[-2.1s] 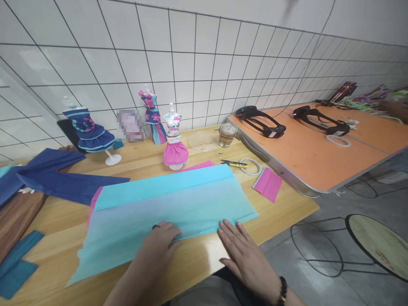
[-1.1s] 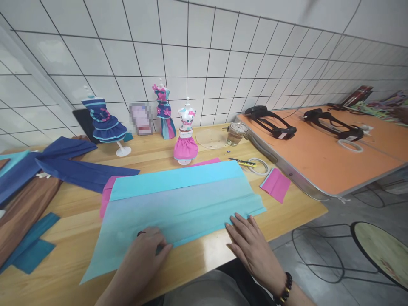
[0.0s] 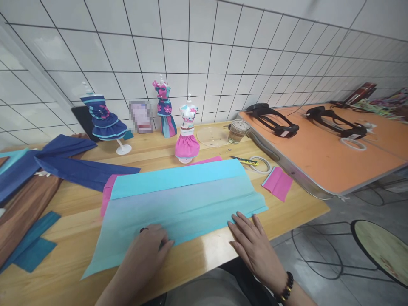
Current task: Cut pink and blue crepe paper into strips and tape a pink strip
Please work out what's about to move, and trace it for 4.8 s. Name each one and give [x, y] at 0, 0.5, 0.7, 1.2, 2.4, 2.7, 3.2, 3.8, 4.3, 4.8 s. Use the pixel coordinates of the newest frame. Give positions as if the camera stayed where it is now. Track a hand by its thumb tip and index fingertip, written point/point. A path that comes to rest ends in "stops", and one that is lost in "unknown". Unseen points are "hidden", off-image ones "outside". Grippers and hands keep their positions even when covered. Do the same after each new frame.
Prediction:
light blue crepe paper sheet: [180, 206] [179, 207] [179, 207] [178, 207] [180, 206] [178, 206] [176, 208] [172, 208] [174, 208] [176, 207]
left hand: [170, 239]/[164, 252] [170, 241]/[164, 252] [170, 240]/[164, 252] [170, 240]/[164, 252] [202, 264]/[205, 240] [209, 275]/[206, 237] [209, 272]/[206, 236] stops
right hand: [233, 243]/[227, 225] [230, 242]/[227, 226] [226, 245]/[223, 226] [216, 256]/[207, 236] [209, 254]/[204, 238] [213, 256]/[205, 237] [237, 251]/[227, 232] [259, 234]/[254, 215] [266, 192]/[263, 185] [241, 168]/[239, 163]

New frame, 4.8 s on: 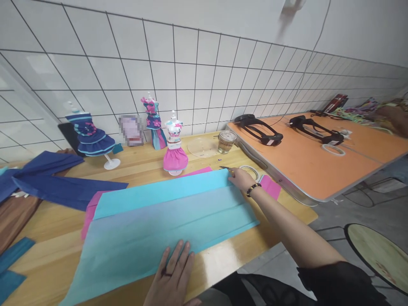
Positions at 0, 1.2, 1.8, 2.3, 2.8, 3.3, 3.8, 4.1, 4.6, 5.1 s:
light blue crepe paper sheet: [164, 224] [165, 221] [166, 221] [167, 222] [166, 214] [167, 215] stops
left hand: [199, 296]/[195, 255] [201, 299]/[194, 254] [200, 296]/[195, 254] [201, 300]/[195, 254] [202, 282]/[197, 244] [176, 263]/[175, 243] [153, 265]/[151, 274] [138, 271]/[134, 283] [127, 275]/[120, 290] [128, 274]/[119, 290]
right hand: [231, 178]/[230, 173] [236, 169]/[231, 159] [235, 169]/[232, 165] [208, 177]/[200, 172] [204, 166]/[200, 164] [198, 238]/[192, 229] [183, 244]/[187, 248] stops

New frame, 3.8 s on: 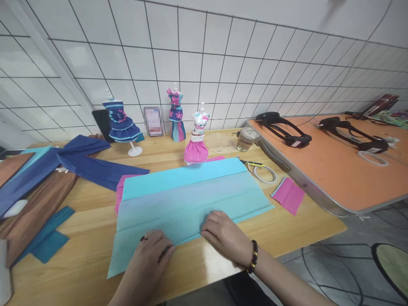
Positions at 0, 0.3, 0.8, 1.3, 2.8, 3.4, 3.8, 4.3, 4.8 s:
left hand: [174, 246]/[172, 254] [160, 249]/[156, 259] [151, 251]/[144, 263] [151, 250]/[143, 263] [152, 250]/[144, 261] [151, 250]/[144, 260] [141, 253]/[136, 262] [122, 262]/[117, 272] [125, 264]/[115, 273]
right hand: [202, 232]/[205, 237] [202, 231]/[205, 236] [203, 231]/[205, 237] [203, 231]/[205, 237] [199, 272]/[187, 252] [172, 294]/[161, 264] [163, 300]/[154, 264] [162, 295]/[152, 269] [165, 290]/[151, 270]

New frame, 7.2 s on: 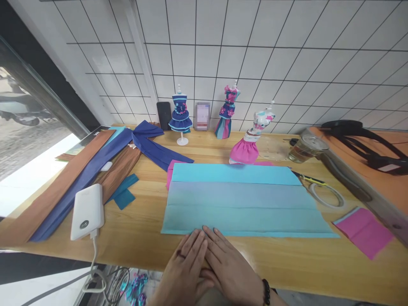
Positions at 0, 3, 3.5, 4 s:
light blue crepe paper sheet: [239, 201] [242, 199] [249, 197] [249, 197]
right hand: [204, 269]/[195, 242] [331, 269]/[326, 243] [403, 271]/[400, 242] [339, 267]/[330, 241]

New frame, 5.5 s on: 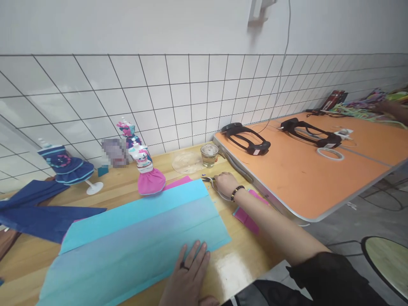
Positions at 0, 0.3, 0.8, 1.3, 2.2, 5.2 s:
light blue crepe paper sheet: [140, 241] [140, 241] [140, 241] [140, 241] [142, 243] [154, 235]
yellow and black thread snips: [210, 178] [211, 178] [218, 167] [248, 235] [231, 262] hidden
left hand: [215, 302]/[211, 255] [215, 302]/[213, 254] [215, 303]/[214, 255] [215, 263]/[214, 246] [159, 277]/[166, 267] [149, 166]/[141, 155]
right hand: [215, 182]/[218, 182] [215, 183]/[215, 176] [222, 174]/[219, 167] [248, 240]/[248, 235] [235, 247]/[229, 249] unknown

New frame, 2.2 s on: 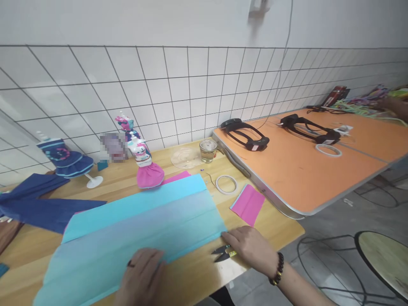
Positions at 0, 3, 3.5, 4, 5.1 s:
light blue crepe paper sheet: [140, 234] [152, 227] [143, 236] [138, 244] [140, 242]
yellow and black thread snips: [226, 252] hidden [217, 211] [223, 210] [223, 206]
left hand: [157, 265]/[164, 256] [147, 161]/[139, 150] [135, 203]/[136, 199] [127, 212]/[130, 213] [127, 230]/[129, 232]

